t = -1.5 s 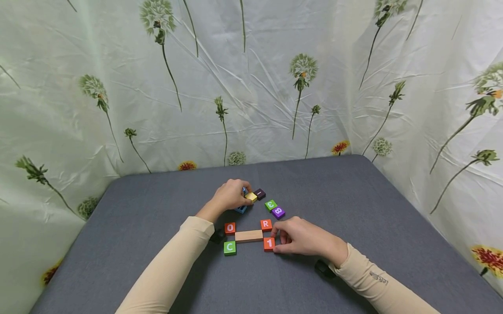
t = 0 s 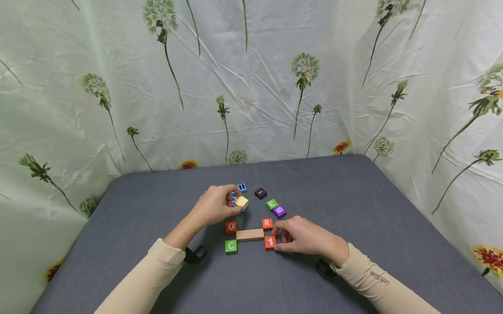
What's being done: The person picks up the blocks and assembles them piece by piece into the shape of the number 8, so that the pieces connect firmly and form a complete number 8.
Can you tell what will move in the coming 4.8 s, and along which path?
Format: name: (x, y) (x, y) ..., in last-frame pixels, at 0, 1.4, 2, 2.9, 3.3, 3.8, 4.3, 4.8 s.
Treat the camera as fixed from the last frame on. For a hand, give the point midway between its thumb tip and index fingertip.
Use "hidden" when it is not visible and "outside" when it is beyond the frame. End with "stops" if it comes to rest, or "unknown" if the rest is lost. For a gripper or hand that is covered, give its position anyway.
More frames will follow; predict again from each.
yellow square block: (242, 202) (241, 269) (240, 269) (238, 261) stops
left hand: (240, 205) (240, 275) (236, 278) (233, 270) stops

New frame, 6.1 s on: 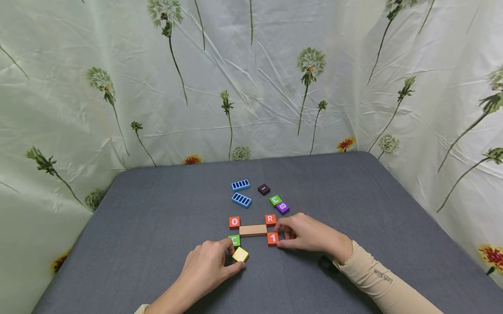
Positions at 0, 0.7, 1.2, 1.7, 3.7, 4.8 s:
dark purple square block: (264, 189) (264, 189) (264, 189) (264, 189) (264, 188) (269, 203)
right hand: (275, 242) (277, 229) (271, 206) (268, 193) (265, 192) (271, 209)

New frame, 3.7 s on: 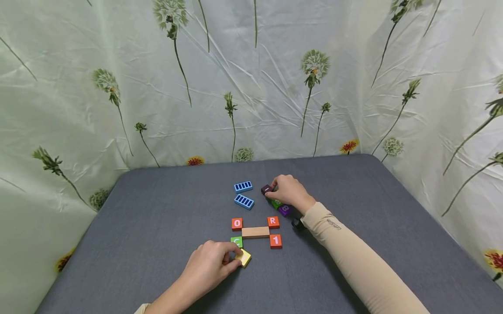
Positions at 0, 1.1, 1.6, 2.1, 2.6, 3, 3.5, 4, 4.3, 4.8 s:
dark purple square block: (267, 190) (272, 205) (274, 219) (278, 227) (279, 242) (276, 252) (275, 258) stops
right hand: (267, 194) (274, 210) (276, 225) (281, 233) (281, 248) (279, 259) (277, 266) stops

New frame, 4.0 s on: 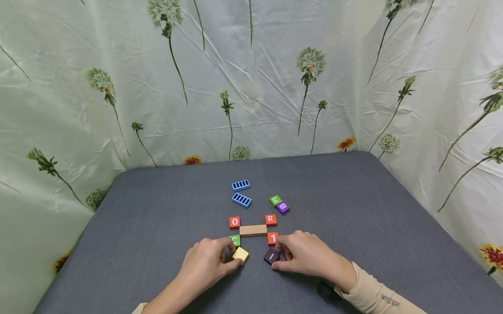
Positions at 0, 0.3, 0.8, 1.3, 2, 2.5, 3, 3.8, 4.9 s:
right hand: (274, 264) (273, 263) (273, 263) (273, 262) (272, 261) (273, 261) (277, 244) (266, 257) (263, 230)

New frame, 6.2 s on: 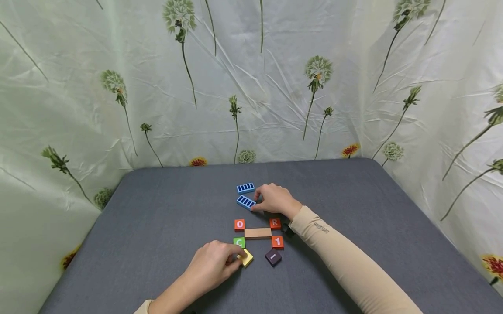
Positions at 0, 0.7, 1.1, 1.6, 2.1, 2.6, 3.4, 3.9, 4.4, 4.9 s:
blue striped rectangular block: (247, 202) (247, 202) (249, 204) (254, 213) (261, 230) (262, 247) (259, 271) stops
right hand: (251, 207) (251, 208) (254, 208) (260, 217) (269, 232) (271, 250) (269, 273) stops

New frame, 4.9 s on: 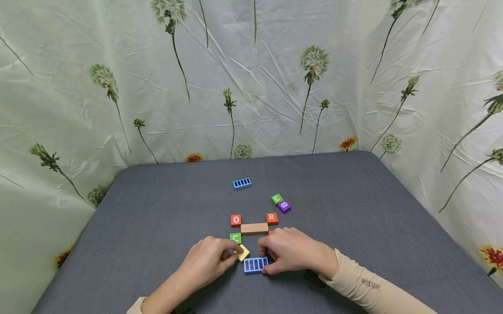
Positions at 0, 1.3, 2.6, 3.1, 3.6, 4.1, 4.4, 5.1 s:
green number 3 block: (277, 199) (277, 199) (277, 199) (277, 199) (276, 199) (269, 198) (264, 199) (264, 199)
left hand: (236, 258) (239, 256) (226, 218) (230, 222) stops
right hand: (262, 268) (261, 256) (281, 199) (277, 199) (275, 199) (268, 198) (263, 199) (262, 200)

